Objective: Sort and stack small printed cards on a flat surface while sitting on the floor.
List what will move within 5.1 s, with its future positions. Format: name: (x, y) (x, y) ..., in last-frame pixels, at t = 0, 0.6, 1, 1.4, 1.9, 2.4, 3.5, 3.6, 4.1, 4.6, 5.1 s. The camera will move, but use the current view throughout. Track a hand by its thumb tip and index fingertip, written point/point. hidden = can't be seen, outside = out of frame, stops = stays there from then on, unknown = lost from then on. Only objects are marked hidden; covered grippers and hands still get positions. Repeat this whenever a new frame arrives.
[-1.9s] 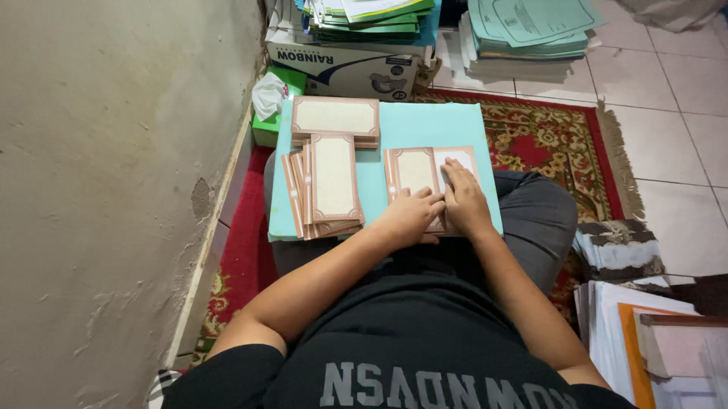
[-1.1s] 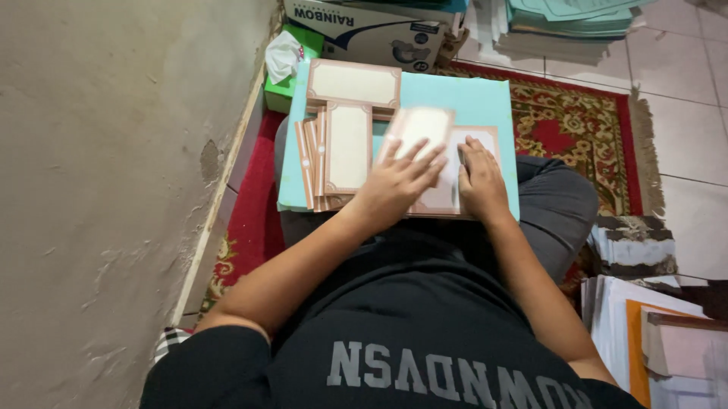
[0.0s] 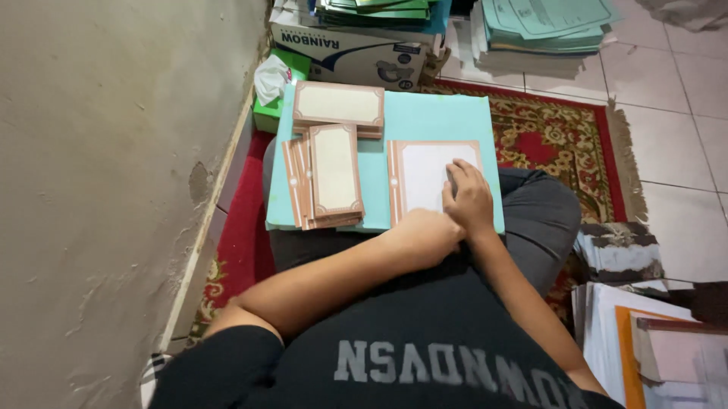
left hand: (456, 246)/(446, 242) (447, 214)/(455, 184) (447, 214)/(445, 177) (448, 213)/(445, 178) (447, 214)/(444, 178) (448, 214)/(444, 176) (449, 209)/(442, 182) (448, 209)/(442, 181) (442, 207)/(442, 182) (445, 223)/(441, 188) (444, 224)/(442, 189)
right hand: (445, 183)/(448, 166) (457, 189)/(461, 172) (459, 190)/(470, 171) (458, 189)/(473, 170) (480, 180)/(489, 170) (486, 178)/(484, 167) (486, 179)/(476, 179) (484, 178)/(472, 173) (481, 182)/(466, 176) (503, 181)/(464, 182) (483, 189)/(449, 198)

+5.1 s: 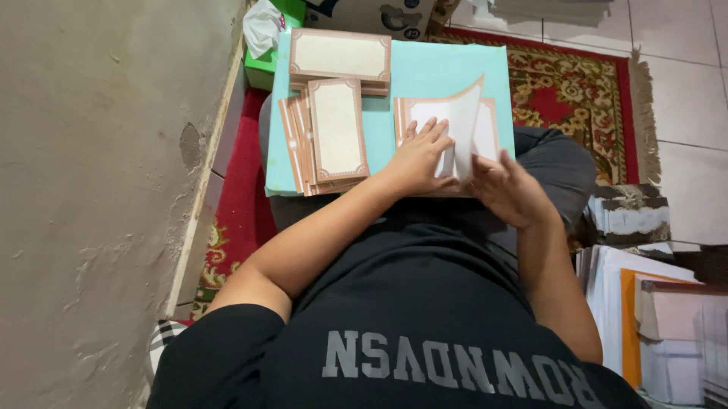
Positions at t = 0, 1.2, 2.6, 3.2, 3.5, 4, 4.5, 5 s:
cream card with brown border: (450, 139) (426, 147) stops
left hand: (453, 184)/(452, 147) (448, 138)/(451, 113) (441, 136)/(439, 105) stops
right hand: (500, 146)/(461, 156) (447, 193)/(440, 164) (457, 171)/(444, 137) (455, 163)/(446, 128) (452, 156)/(444, 123) (453, 156)/(448, 125) (454, 134)/(445, 104) (456, 170)/(449, 134)

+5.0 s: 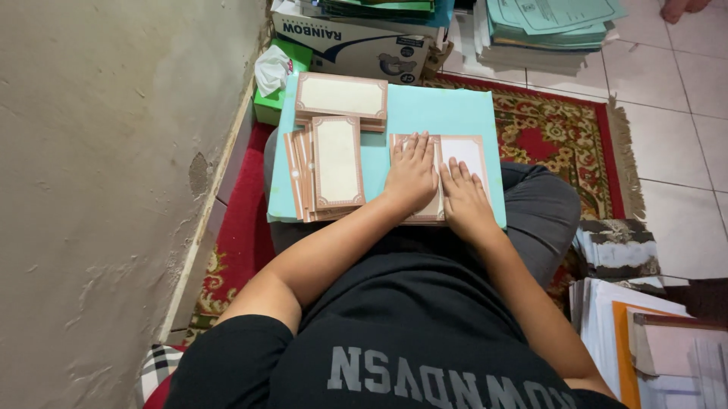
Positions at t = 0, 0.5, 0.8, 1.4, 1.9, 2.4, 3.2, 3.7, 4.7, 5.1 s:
right hand: (448, 199)/(441, 166) (445, 186)/(440, 153) (448, 199)/(440, 165) (448, 203)/(442, 171) (447, 218)/(443, 180) (446, 178)/(441, 146) (443, 172)/(440, 142) (448, 220)/(443, 188) (446, 192)/(438, 165) (439, 194)/(432, 173)

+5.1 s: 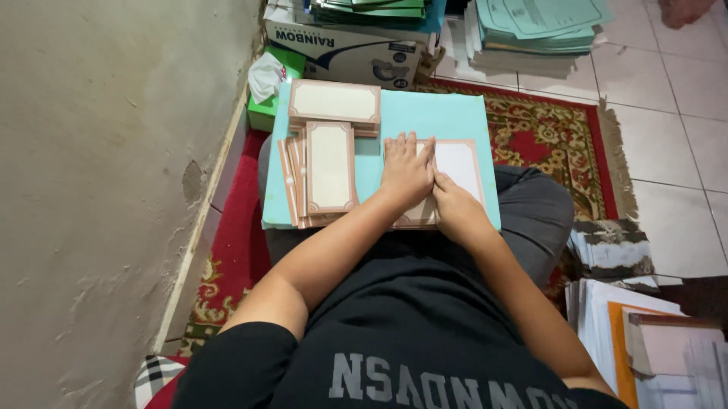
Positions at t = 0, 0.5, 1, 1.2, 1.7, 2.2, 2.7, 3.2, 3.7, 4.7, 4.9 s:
cream card with brown border: (411, 182) (412, 184) (416, 184) (414, 186) (410, 185) (409, 184) (410, 183) (409, 183) (410, 181) (349, 159) (332, 175)
left hand: (430, 162)/(432, 140) (429, 161)/(428, 139) (426, 163)/(423, 139) (426, 166)/(421, 142) (427, 166)/(418, 140) (425, 166)/(418, 139) (426, 165)/(418, 138) (436, 195)/(438, 168) (434, 231)/(436, 193) (356, 207)/(379, 184) (342, 225)/(350, 198)
right hand: (435, 197)/(427, 177) (432, 185)/(423, 156) (432, 174)/(424, 146) (432, 172)/(422, 143) (437, 188)/(429, 161) (433, 187)/(428, 163) (432, 171)/(429, 150) (437, 194)/(437, 171) (442, 154)/(455, 125) (458, 152)/(454, 150) (456, 152)/(453, 153)

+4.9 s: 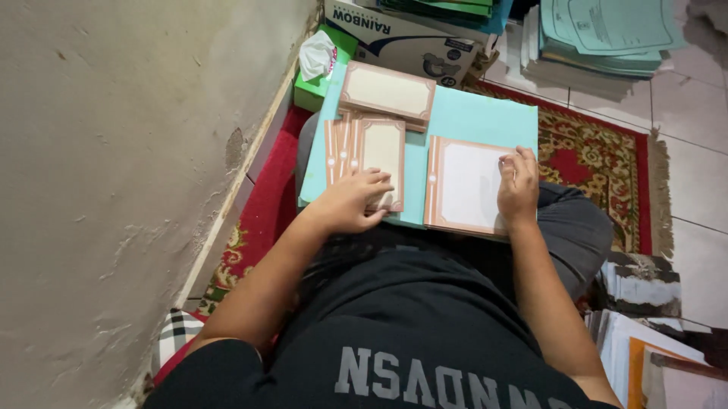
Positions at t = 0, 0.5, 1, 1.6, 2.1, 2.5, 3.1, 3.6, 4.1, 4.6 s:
left hand: (381, 216)/(394, 190) (462, 276)/(451, 272) (488, 204)/(500, 174) (481, 218)/(480, 176) (481, 217)/(482, 176) (481, 215)/(482, 175) (494, 186)/(477, 183) (490, 191)/(476, 180) (477, 190)/(472, 175) (473, 193)/(472, 176)
right hand: (507, 161)/(502, 162) (498, 166)/(500, 161) (498, 168)/(499, 161) (511, 196)/(524, 187) (516, 191)/(524, 184) (513, 189)/(518, 172) (494, 196)/(490, 176) (496, 194)/(497, 178) (551, 232)/(573, 219) (514, 210)/(512, 194)

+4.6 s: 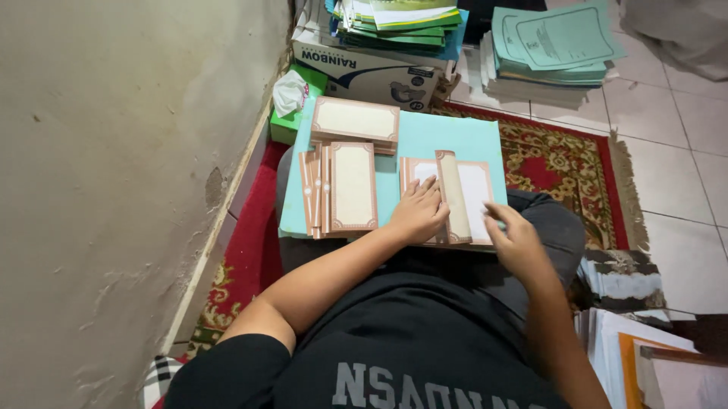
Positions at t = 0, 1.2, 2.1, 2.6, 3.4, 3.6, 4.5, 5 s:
left hand: (446, 205)/(445, 190) (457, 226)/(453, 189) stops
right hand: (486, 217)/(483, 202) (498, 186)/(483, 175) stops

